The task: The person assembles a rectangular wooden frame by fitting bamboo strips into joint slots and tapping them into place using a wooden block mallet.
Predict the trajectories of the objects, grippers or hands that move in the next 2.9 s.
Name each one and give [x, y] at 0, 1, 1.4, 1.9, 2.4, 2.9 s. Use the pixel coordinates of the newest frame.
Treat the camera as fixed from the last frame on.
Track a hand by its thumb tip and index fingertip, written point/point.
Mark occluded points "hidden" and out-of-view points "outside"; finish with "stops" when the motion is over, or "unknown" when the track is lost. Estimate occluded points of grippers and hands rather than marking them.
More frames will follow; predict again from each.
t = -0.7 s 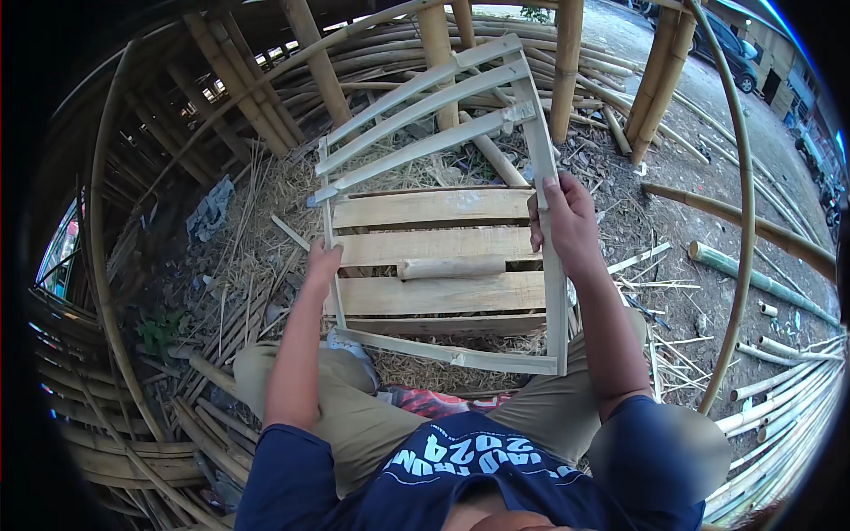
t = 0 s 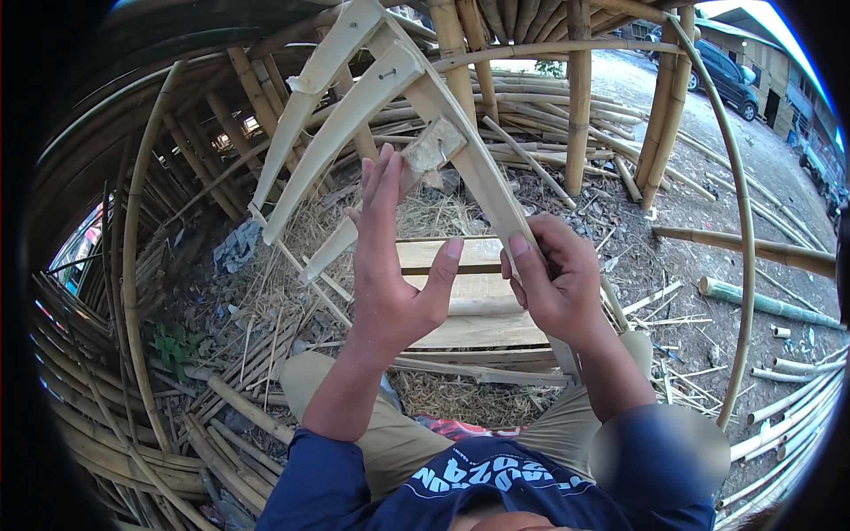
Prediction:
rectangular bamboo slat frame: [414, 166] [253, 351] [321, 292] [355, 280] [379, 263] [382, 242]
left hand: [458, 243]/[389, 160] [258, 374]/[201, 326] [309, 301]/[281, 267] [333, 283]/[320, 259] [384, 288]/[348, 241] [363, 232]/[337, 173]
right hand: [512, 239]/[505, 240] [351, 456]/[352, 421] [403, 395]/[403, 372] [426, 373]/[424, 357] [439, 355]/[438, 341] [415, 313]/[423, 306]

